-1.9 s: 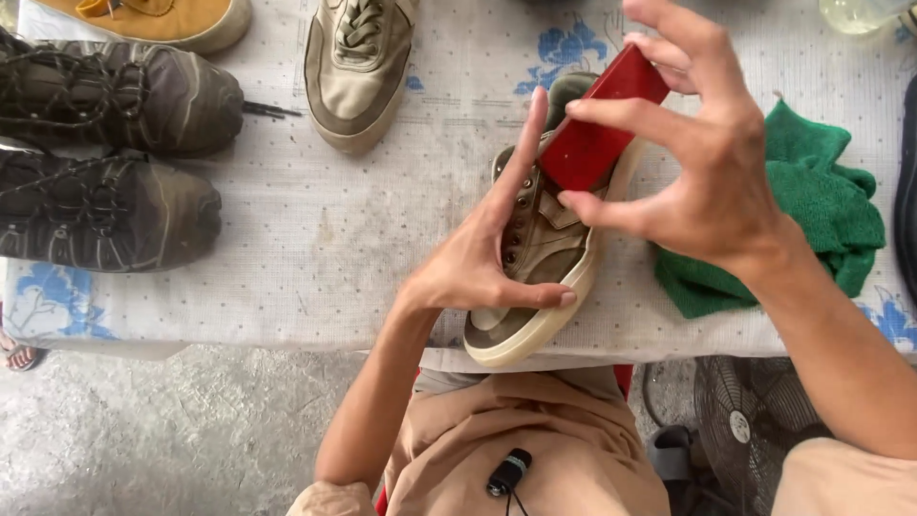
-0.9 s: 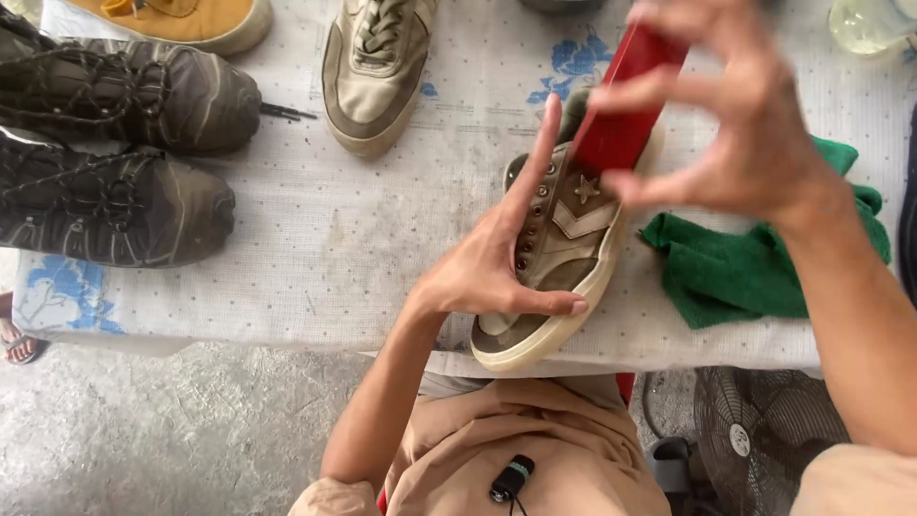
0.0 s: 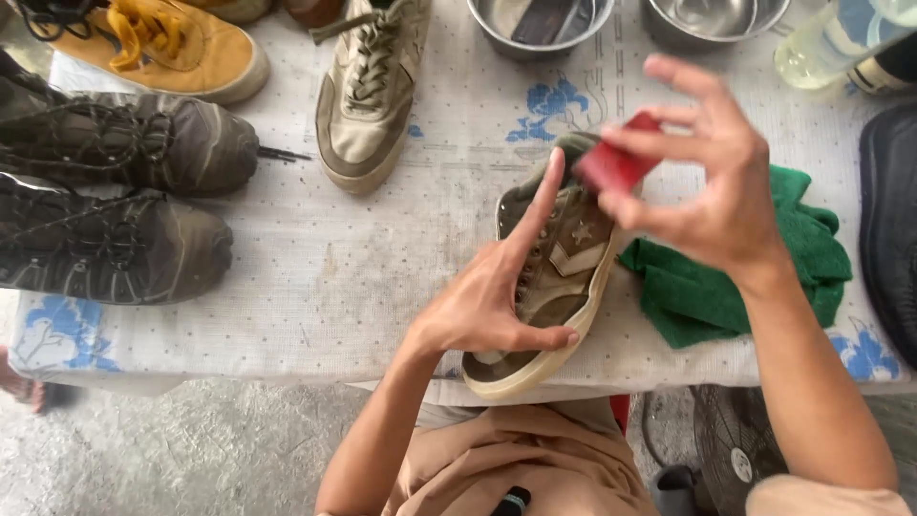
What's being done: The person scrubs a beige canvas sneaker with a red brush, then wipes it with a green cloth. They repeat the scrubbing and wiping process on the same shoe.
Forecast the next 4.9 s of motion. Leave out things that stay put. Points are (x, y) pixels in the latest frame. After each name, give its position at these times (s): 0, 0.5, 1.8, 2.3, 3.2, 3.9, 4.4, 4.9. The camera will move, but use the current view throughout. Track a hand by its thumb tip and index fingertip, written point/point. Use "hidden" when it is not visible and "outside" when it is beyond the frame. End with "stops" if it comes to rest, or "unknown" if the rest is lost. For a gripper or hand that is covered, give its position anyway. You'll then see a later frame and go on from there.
beige canvas sneaker without laces: (556, 268) (563, 268) (544, 229) (533, 231) (524, 212) (488, 223) stops
red scrub brush: (620, 155) (632, 112) outside outside (507, 12) stops
green cloth: (731, 272) (731, 272) (731, 272) (731, 272) (733, 241) (586, 178) (573, 182) (579, 196)
left hand: (581, 331)/(554, 159) (574, 329)/(554, 157) (505, 296)/(597, 158) (503, 296)/(597, 164) (487, 270)/(554, 116) (503, 260)/(559, 110) (505, 263)/(544, 87) (502, 267)/(546, 97)
right hand: (606, 197)/(611, 133) (623, 157)/(617, 95) outside (510, 29)/outside (690, 289)/(707, 253) (548, 225)/(541, 179) (538, 220)/(513, 218) (532, 244)/(514, 192)

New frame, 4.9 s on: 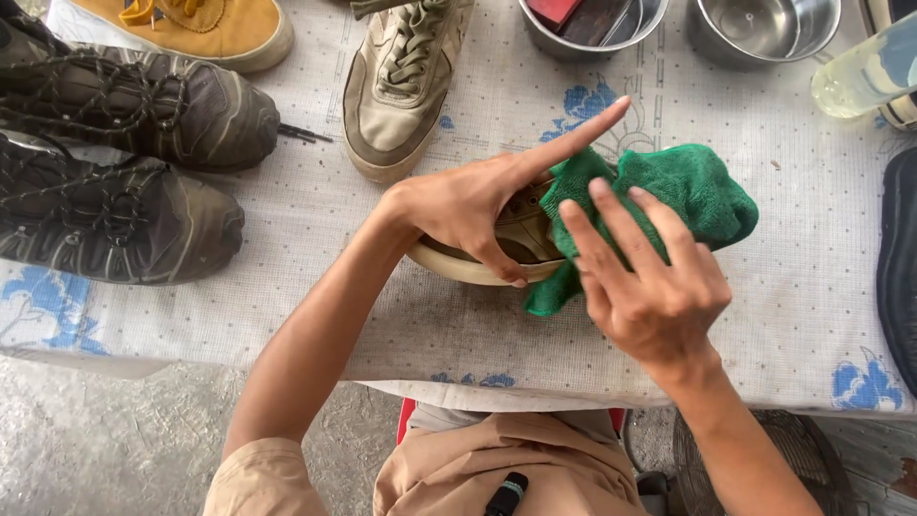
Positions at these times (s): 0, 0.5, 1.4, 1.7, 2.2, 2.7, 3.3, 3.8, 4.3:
beige canvas sneaker without laces: (527, 229) (520, 227) (546, 236) (531, 243) (544, 231) (528, 244) (534, 243) (552, 236) (553, 234)
green cloth: (645, 212) (641, 201) (691, 237) (662, 246) (683, 246) (664, 229) (678, 222) (746, 241) (748, 257)
left hand: (535, 276)/(612, 103) (533, 274)/(602, 92) (512, 295)/(620, 123) (511, 290)/(623, 127) (524, 283)/(620, 121) (521, 286)/(621, 137) (519, 287)/(616, 127) (515, 284)/(615, 127) (517, 287)/(615, 143)
right hand: (579, 256)/(564, 200) (562, 256)/(557, 221) (630, 268)/(620, 235) (573, 278)/(564, 253) (575, 264)/(590, 223) (548, 269)/(557, 215) (566, 246)/(581, 191) (629, 253)/(636, 231) (680, 274)/(688, 253)

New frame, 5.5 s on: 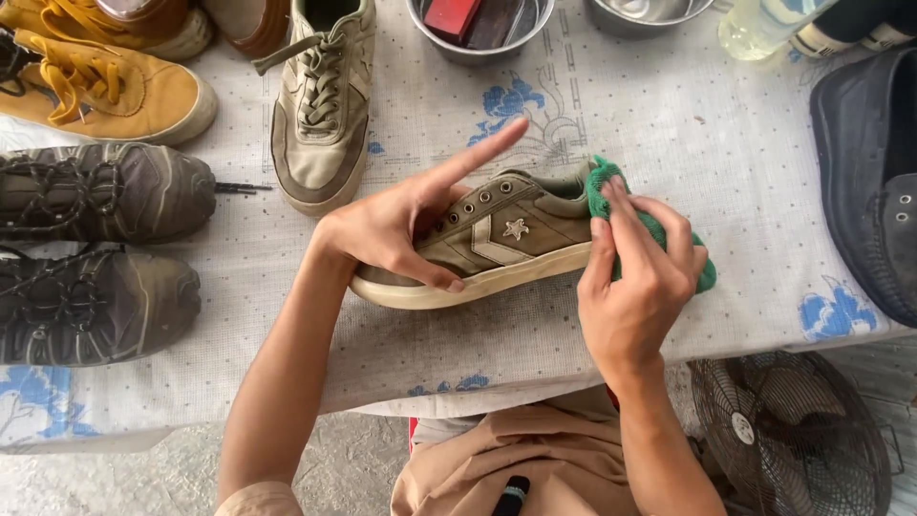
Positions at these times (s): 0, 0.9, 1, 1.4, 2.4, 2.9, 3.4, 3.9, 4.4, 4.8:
beige canvas sneaker without laces: (490, 238) (490, 233) (481, 226) (484, 213) (485, 221) (473, 213) (479, 215) (478, 210) (473, 210) (472, 223)
green cloth: (648, 229) (629, 217) (583, 211) (666, 226) (689, 204) (635, 219) (648, 213) (660, 207) (704, 186) (662, 201)
left hand: (468, 294)/(514, 131) (467, 282)/(513, 122) (469, 282)/(508, 116) (463, 261)/(491, 102) (462, 279)/(513, 139) (467, 260)/(503, 127) (464, 264)/(503, 123) (471, 256)/(498, 115) (468, 269)/(500, 113) (470, 280)/(505, 124)
right hand: (603, 214)/(606, 186) (570, 213)/(585, 183) (596, 212)/(592, 214) (762, 199)/(741, 182) (617, 193)/(613, 154) (529, 236)/(529, 202) unknown

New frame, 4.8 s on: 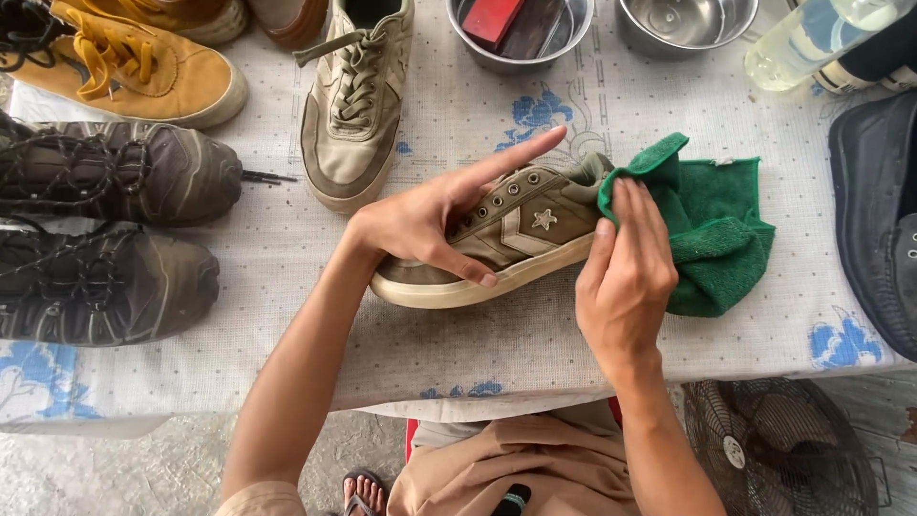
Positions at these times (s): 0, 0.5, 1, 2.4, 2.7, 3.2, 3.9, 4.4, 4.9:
beige canvas sneaker without laces: (507, 232) (499, 228) (496, 238) (528, 183) (533, 188) (542, 180) (570, 145) (565, 159) (561, 158)
green cloth: (695, 225) (669, 227) (670, 236) (760, 221) (791, 230) stops
left hand: (499, 289)/(549, 138) (498, 288)/(547, 131) (500, 294)/(545, 126) (489, 276)/(457, 128) (484, 249)/(452, 103) (479, 228)/(483, 108) (473, 159)/(459, 87) (505, 216)/(485, 113) (511, 220)/(489, 114)
right hand: (611, 223)/(619, 185) (595, 269)/(583, 255) (566, 281)/(554, 232) (731, 265)/(765, 215) (637, 245)/(688, 124) (596, 192)/(623, 117) (633, 157)/(661, 107) (641, 134)/(644, 67) (522, 23)/outside

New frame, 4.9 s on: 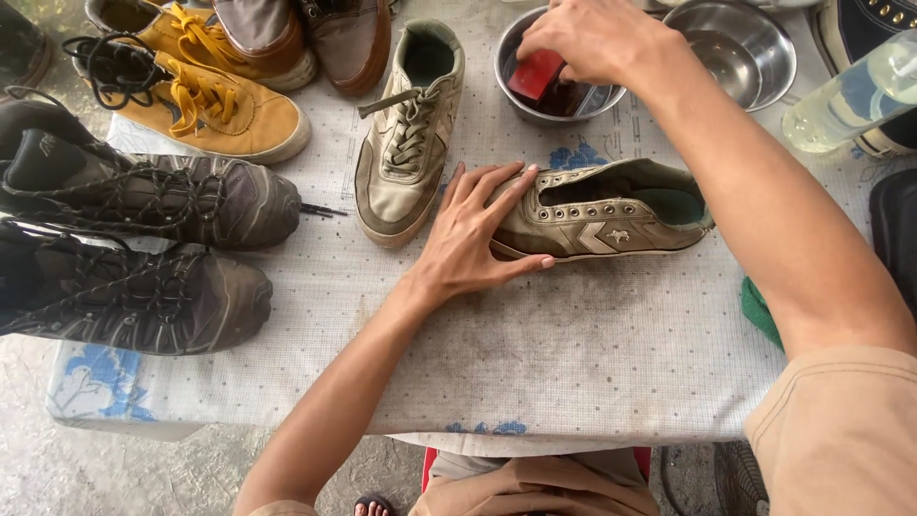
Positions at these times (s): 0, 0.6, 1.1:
red scrub brush: (537, 72) (546, 32) (551, 38)
left hand: (549, 264)/(534, 166) (548, 283)/(532, 164) (551, 257)/(535, 164)
right hand: (568, 80)/(521, 50) (576, 44)/(572, 17) (573, 58)/(579, 27)

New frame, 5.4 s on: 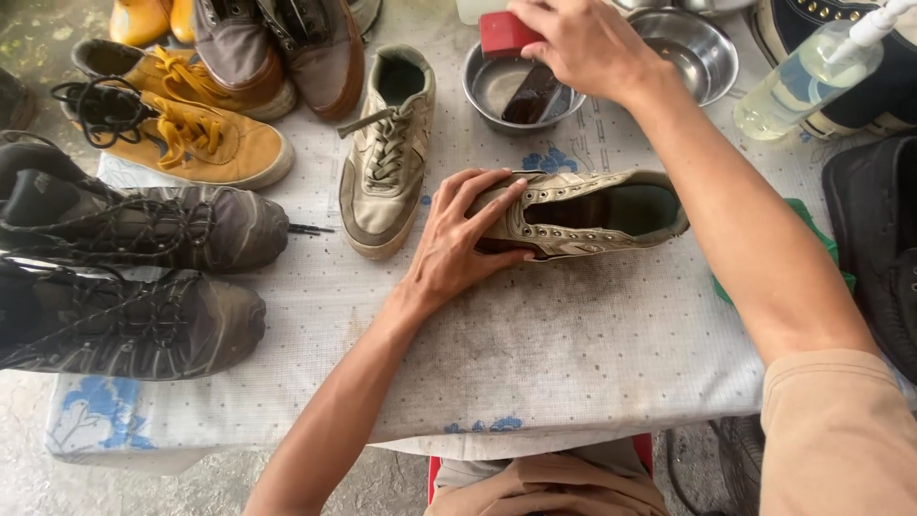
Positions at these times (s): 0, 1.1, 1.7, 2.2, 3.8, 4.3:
red scrub brush: (509, 33) (514, 45) (514, 51) (517, 56) (504, 34) hidden
right hand: (518, 41)/outside (536, 50)/(512, 22) (530, 51)/(522, 30) (533, 53)/(512, 29) (523, 47)/(507, 24) unknown

